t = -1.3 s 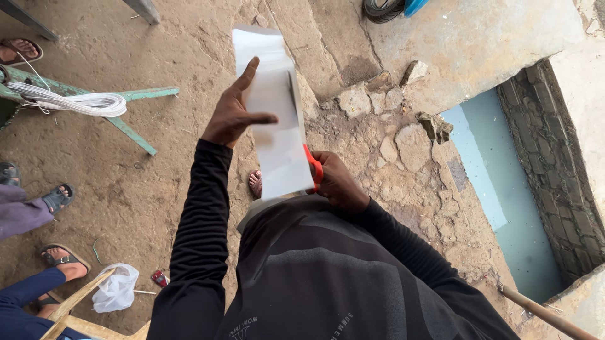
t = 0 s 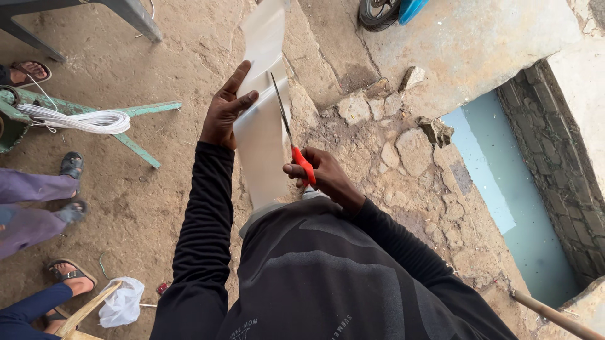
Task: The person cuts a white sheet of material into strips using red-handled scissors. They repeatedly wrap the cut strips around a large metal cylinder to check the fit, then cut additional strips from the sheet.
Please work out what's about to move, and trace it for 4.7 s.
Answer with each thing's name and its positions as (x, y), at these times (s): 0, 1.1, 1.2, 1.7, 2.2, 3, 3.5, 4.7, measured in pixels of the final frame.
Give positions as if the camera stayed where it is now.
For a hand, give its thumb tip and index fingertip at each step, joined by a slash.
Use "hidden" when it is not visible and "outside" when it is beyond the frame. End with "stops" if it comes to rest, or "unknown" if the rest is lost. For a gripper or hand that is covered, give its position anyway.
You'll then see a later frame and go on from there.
translucent white sheet: (263, 106) (262, 105) (266, 107) (267, 106) (274, 107) (276, 110) (272, 112) (233, 139)
red-handled scissors: (291, 140) (295, 139) (295, 136) (298, 132) (304, 118) (308, 105) (305, 96) (318, 60)
left hand: (256, 95)/(247, 62) (272, 116)/(251, 64) (273, 118)/(252, 64) (278, 125)/(256, 67) (285, 135)/(263, 72) (288, 155)/(267, 88) (285, 164)/(265, 97) (259, 156)/(216, 102)
right hand: (288, 166)/(295, 167) (287, 162)/(288, 169) (288, 160)/(289, 168) (290, 156)/(288, 161) (295, 147)/(293, 151) (296, 139)/(294, 143) (295, 130)/(290, 133) (285, 106)/(296, 93)

